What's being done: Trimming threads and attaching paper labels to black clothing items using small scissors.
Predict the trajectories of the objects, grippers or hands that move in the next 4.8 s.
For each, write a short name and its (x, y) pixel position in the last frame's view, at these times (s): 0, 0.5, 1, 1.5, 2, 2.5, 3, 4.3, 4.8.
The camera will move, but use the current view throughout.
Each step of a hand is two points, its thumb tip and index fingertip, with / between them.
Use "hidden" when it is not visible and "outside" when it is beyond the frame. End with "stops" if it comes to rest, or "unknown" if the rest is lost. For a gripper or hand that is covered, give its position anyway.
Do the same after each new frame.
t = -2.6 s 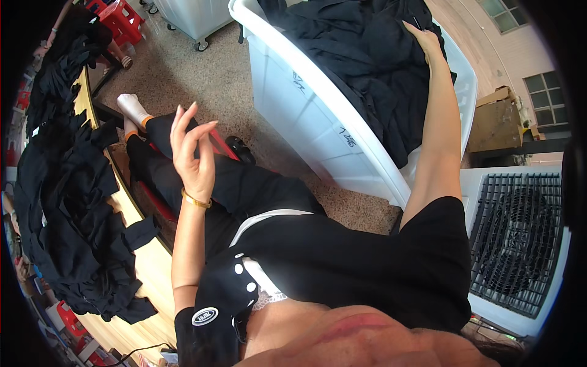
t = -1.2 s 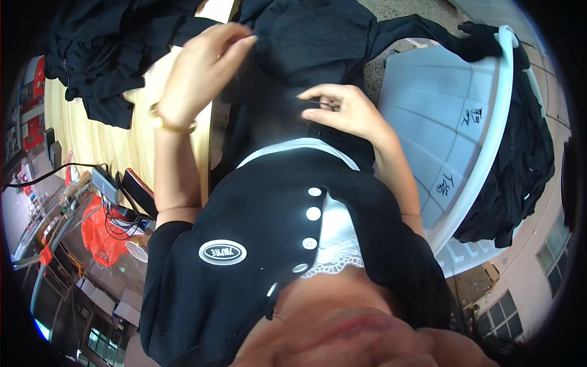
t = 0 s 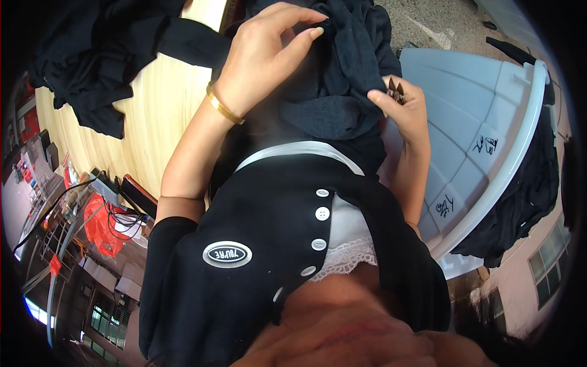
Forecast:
small black thread snips: (395, 93) (406, 84) (395, 38) (407, 88) (424, 106) (371, 60) (354, 58) (371, 56) (368, 52)
black long-sleeved garment: (330, 69) (333, 80) (323, 81) (331, 75) (339, 75) (320, 90) (321, 91) (327, 89) (326, 88)
left hand: (317, 37)/(322, 21) (333, 58)/(333, 44) (359, 31)/(349, 18) (351, 32)/(330, 23) (312, 20)/(331, 20) (307, 28)/(316, 26) (312, 35)/(324, 30) (310, 46)/(323, 34) (313, 36)/(331, 30)
right hand: (368, 93)/(375, 96) (384, 83)/(381, 78) (374, 33)/(374, 34) (401, 80)/(399, 81) (422, 103)/(417, 103) (361, 64)/(361, 40) (343, 62)/(346, 30) (355, 62)/(358, 34) (355, 54)/(356, 27)

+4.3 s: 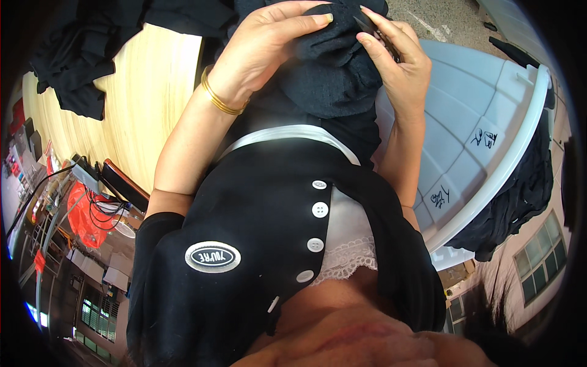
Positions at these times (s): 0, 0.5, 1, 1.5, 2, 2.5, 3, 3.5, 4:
small black thread snips: (378, 35) (376, 29) (375, 45) (376, 43) (377, 42) (386, 44) (374, 47) (372, 50) (357, 59)
black long-sleeved garment: (328, 64) (329, 62) (330, 69) (331, 71) (336, 71) (334, 70) (331, 79) (328, 74) (322, 78)
left hand: (312, 18)/(327, 8) (318, 6)/(337, 3) (333, 4)/outside (351, 13)/outside (348, 11)/outside (324, 10)/outside (321, 35)/(320, 35) (289, 16)/(300, 13) (276, 17)/(294, 23)
right hand: (360, 40)/(366, 11) (362, 30)/(365, 2) (361, 51)/(369, 20) (363, 47)/(376, 16) (364, 44)/(378, 14) (371, 44)/(381, 22) (360, 46)/(367, 24) (356, 52)/(361, 32) (338, 62)/(349, 38)

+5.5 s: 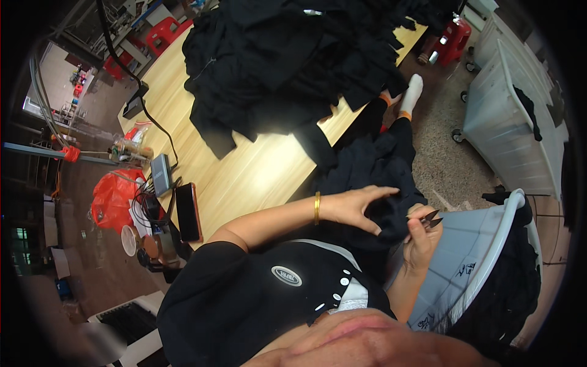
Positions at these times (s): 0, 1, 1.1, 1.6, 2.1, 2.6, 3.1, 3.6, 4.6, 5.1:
small black thread snips: (428, 221) (467, 218) (457, 212) (439, 209) (421, 213) (401, 194) (474, 214) (399, 236) (361, 234) (405, 212)
black long-sleeved garment: (371, 188) (279, 130) (269, 120) (285, 129) stops
black garment with white tag: hidden (355, 190) (355, 190) (355, 190) (372, 193) (374, 168) (411, 177) (374, 205) (362, 203) (364, 214)
left hand: (378, 228)/(395, 193) (213, 45)/(219, 40) (166, 47)/(165, 46) (258, 92)/(241, 74) (366, 173)/(367, 160) (333, 95)/(358, 96) (321, 91)/(352, 91) (385, 186)/(384, 171) (391, 202)/(400, 193) (379, 188)/(385, 183)
right hand: (406, 219)/(408, 216) (481, 201)/(476, 188) (465, 201)/(460, 189) (435, 201)/(430, 193) (413, 210)/(407, 204) (396, 189)/(392, 188) (464, 220)/(463, 208) (387, 235)/(382, 228) (350, 229)/(356, 220) (390, 210)/(398, 202)

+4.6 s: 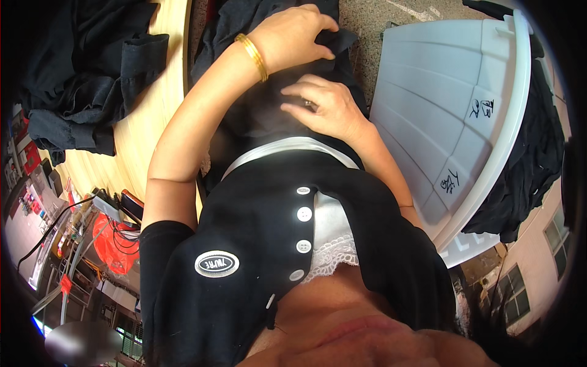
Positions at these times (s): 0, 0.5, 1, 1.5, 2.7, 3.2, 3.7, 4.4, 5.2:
small black thread snips: (310, 105) (359, 43) (410, 61) (340, 35) (322, 28) (336, 28) (350, 27) (321, 38) (337, 24)
black garment with white tag: (280, 69) (294, 80) (292, 74) (285, 77) (263, 88) (279, 81) (280, 79) (269, 88) (275, 85)
left hand: (328, 42)/(335, 24) (294, 34)/(301, 22) (245, 21)/(248, 20) (270, 37)/(264, 32) (273, 15)/(286, 9) (289, 21)/(300, 15) (290, 29)/(303, 26) (290, 33)/(307, 29) (299, 32)/(310, 29)
right hand: (290, 106)/(290, 91) (335, 50)/(341, 34) (381, 60)/(384, 52) (330, 40)/(332, 25) (306, 30)/(304, 11) (324, 28)/(326, 19) (334, 32)/(334, 7) (318, 45)/(310, 20) (321, 30)/(319, 16)

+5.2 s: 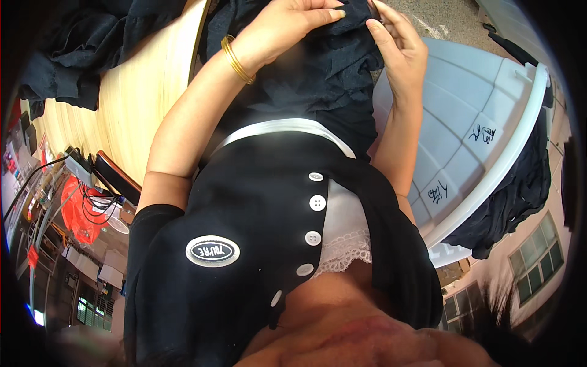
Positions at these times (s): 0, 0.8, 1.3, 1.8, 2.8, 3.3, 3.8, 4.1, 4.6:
small black thread snips: (381, 20) (386, 34) (360, 33) (433, 46) (509, 38) (520, 145) (515, 181) hidden hidden
black garment with white tag: (316, 60) (327, 60) (319, 70) (269, 26) hidden hidden hidden hidden hidden
left hand: (339, 15)/(350, 16) (329, 20)/(339, 17) (327, 26)/(331, 18) (345, 62)/(348, 46) unknown
right hand: (363, 20)/(365, 7) (369, 26)/(371, 8) (361, 41)/(355, 18) (418, 35)/(425, 18) (505, 29)/(510, 20) (554, 176)/(558, 193) (524, 180)/(520, 193) (538, 192)/(538, 185) unknown

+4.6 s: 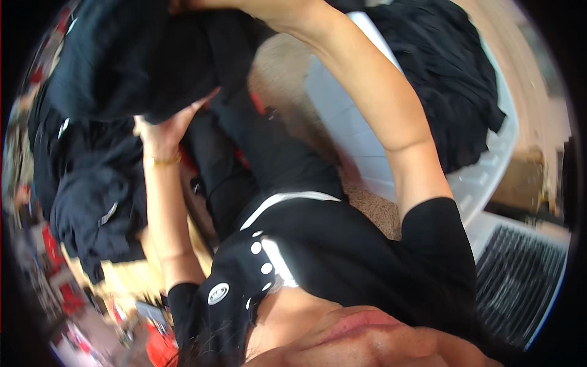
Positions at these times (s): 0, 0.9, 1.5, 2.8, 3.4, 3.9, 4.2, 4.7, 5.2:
small black thread snips: hidden (252, 95) (257, 93) (298, 82) (289, 108) (285, 82) (270, 97) (257, 109) (262, 105)
black garment: (147, 60) (201, 153) (226, 160) (234, 145) (225, 144) (242, 131) (246, 138) (243, 143) (235, 138)
left hand: (137, 89)/(169, 58) (119, 176)/(107, 157) (170, 146)/(163, 133) (255, 121)/(254, 106) (257, 111)/(256, 98) (240, 110)/(247, 104) (224, 119)/(232, 114) (227, 122)/(235, 116) (232, 117)/(240, 113)
right hand: (181, 4)/outside (238, 108)/(234, 98) (244, 108)/(238, 103) (286, 77)/(282, 77) (276, 112)/(279, 103) (269, 91)/(265, 84) (263, 107)/(258, 92) (258, 118)/(247, 103) (260, 110)/(255, 100)

